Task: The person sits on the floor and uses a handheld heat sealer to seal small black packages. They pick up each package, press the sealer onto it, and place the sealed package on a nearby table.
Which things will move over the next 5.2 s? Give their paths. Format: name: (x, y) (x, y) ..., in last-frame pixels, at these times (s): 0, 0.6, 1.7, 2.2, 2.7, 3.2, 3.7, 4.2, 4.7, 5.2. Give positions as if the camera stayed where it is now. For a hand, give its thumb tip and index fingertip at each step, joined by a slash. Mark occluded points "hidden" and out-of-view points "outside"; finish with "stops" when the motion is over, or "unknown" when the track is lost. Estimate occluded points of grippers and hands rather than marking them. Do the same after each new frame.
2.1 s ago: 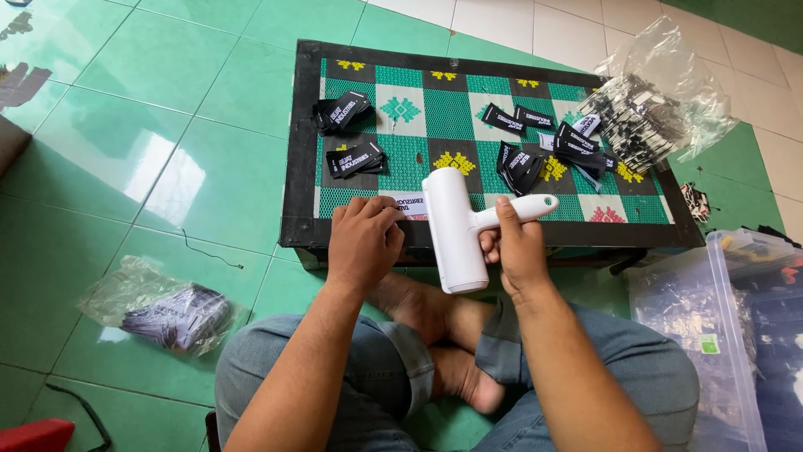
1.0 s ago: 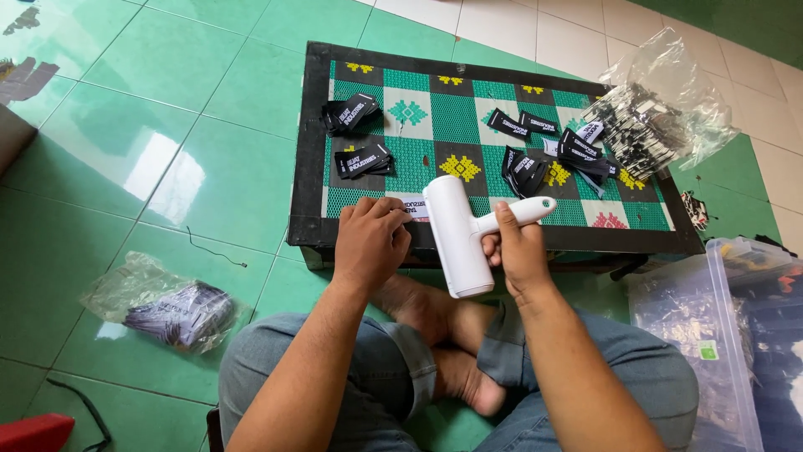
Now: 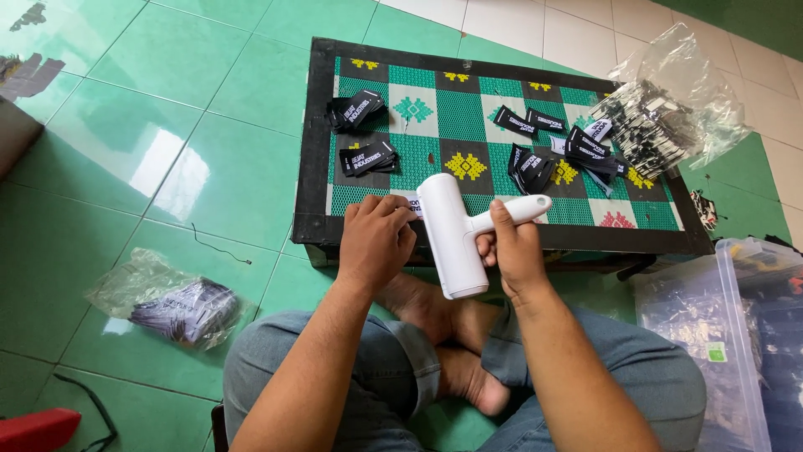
white handheld roller tool: (465, 231) (526, 222) (478, 228) (476, 235) (470, 239) (486, 236) (487, 237) (484, 237) (486, 235) (457, 235)
black label with white lettering: (409, 206) (441, 226) (416, 218) (415, 218) (410, 218) (413, 210) (416, 213) (411, 212) (417, 206) (408, 202)
left hand: (412, 226)/(413, 212) (424, 245)/(428, 237) (409, 225)/(402, 207) (409, 226)/(400, 210) (409, 224)/(400, 212) (409, 218)/(402, 203) (397, 220)/(411, 215) (395, 214)/(405, 203) (403, 222)/(409, 215) (403, 220)/(409, 210)
right hand: (497, 198)/(481, 229) (572, 201)/(553, 221) (512, 200)/(499, 224) (511, 210)/(497, 237) (503, 212)/(490, 232) (526, 211)/(509, 225) (526, 212)/(509, 227) (525, 215)/(510, 227) (529, 212)/(512, 225) (493, 210)/(479, 229)

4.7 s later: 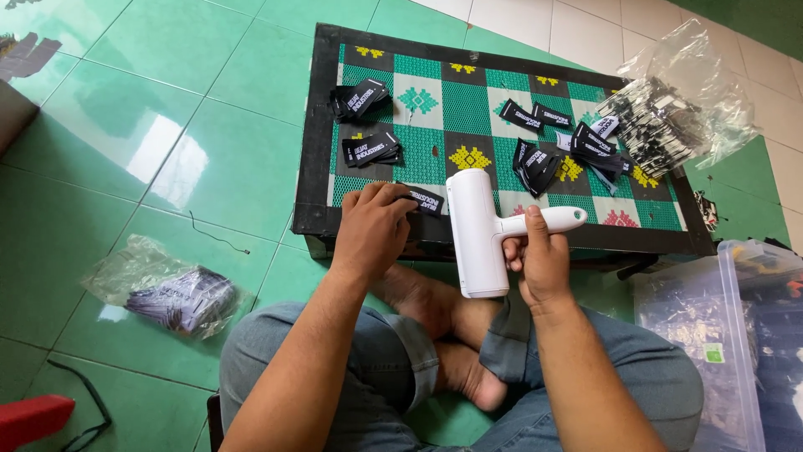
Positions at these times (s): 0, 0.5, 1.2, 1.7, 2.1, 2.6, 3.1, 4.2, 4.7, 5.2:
white handheld roller tool: (489, 231) (460, 231) (475, 227) (513, 216) (526, 217) (534, 221) (524, 224) (595, 197) (593, 198) (589, 201)
black label with white lettering: (420, 200) (411, 196) (419, 199) (430, 223) (424, 232) (431, 193) (399, 138) (393, 144) stops
black label with white lettering: hidden hidden hidden hidden hidden hidden hidden (530, 158) (485, 188) (487, 199)
black label with white lettering: hidden hidden hidden hidden hidden hidden hidden (542, 164) (511, 196) (515, 197)
left hand: (406, 216)/(412, 209) (406, 214)/(412, 204) (411, 219)/(415, 206) (441, 240)/(430, 219) (414, 241)/(412, 239) (430, 202)/(432, 184) (382, 150)/(390, 133) (521, 161)/(515, 145) (479, 192)/(465, 181) (472, 203)/(489, 193)
right hand: (534, 209)/(517, 222) (498, 207)/(483, 225) (509, 202)/(493, 225) (561, 197)/(535, 220) (574, 201)/(548, 229) (582, 202)/(555, 230) (570, 208)/(542, 221) (651, 196)/(616, 209) stops

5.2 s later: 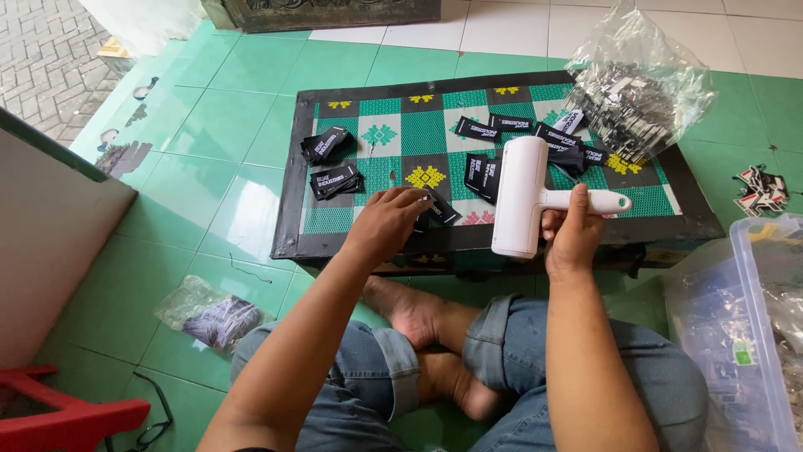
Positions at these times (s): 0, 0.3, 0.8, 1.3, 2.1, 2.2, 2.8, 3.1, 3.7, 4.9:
white handheld roller tool: (532, 198) (532, 198) (532, 198) (541, 199) (450, 242) (451, 243) (448, 246) (470, 238) stops
black label with white lettering: (427, 211) (422, 215) (444, 203) (430, 214) (404, 224) (405, 224) (404, 226) (415, 221) stops
black label with white lettering: (442, 206) (445, 203) (457, 184) (448, 181) stops
left hand: (412, 217)/(428, 205) (420, 218)/(438, 201) (443, 209)/(449, 172) (424, 236)/(425, 209) (409, 247)/(411, 226) stops
right hand: (585, 186)/(560, 203) (584, 185)/(561, 201) (583, 185)/(559, 201) (598, 186)/(568, 208) (474, 215)/(466, 229) (474, 215)/(466, 229) (473, 214)/(463, 235) (495, 209)/(482, 234) (489, 213)/(479, 237) (491, 211)/(479, 230)

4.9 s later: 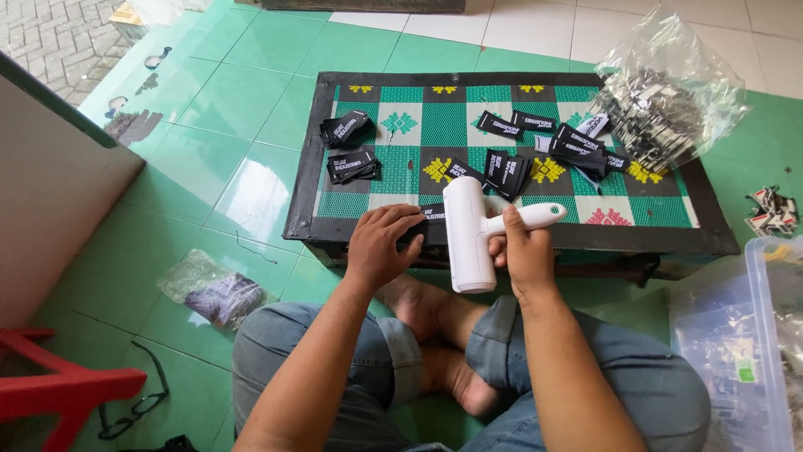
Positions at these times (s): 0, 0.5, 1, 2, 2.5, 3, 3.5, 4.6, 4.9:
white handheld roller tool: (481, 231) (471, 234) (472, 232) (484, 225) (458, 223) (460, 229) (445, 237) (439, 238) (449, 234)
black label with white lettering: (429, 212) (423, 212) (422, 211) (403, 215) (412, 216) (413, 216) (399, 210) (396, 211) (404, 214)
left hand: (423, 237)/(423, 217) (422, 237)/(422, 217) (420, 235)/(420, 217) (395, 220)/(400, 208) (396, 220)/(398, 215) stops
right hand: (509, 207)/(495, 226) (499, 206)/(486, 230) (498, 203)/(487, 224) (518, 201)/(506, 221) (486, 197)/(478, 218) (483, 210)/(477, 227) (466, 215)/(460, 236) (457, 216)/(452, 235) (469, 212)/(462, 228)

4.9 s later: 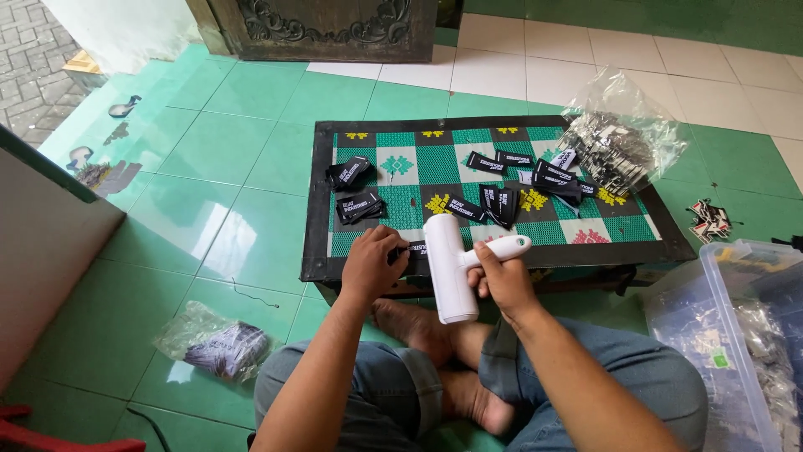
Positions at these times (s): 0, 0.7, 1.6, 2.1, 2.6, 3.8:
left hand: (406, 252)/(405, 248) (408, 254)/(405, 250) (420, 239)/(418, 235) (419, 244)/(418, 235) (419, 244)/(419, 237) (417, 267)/(418, 253)

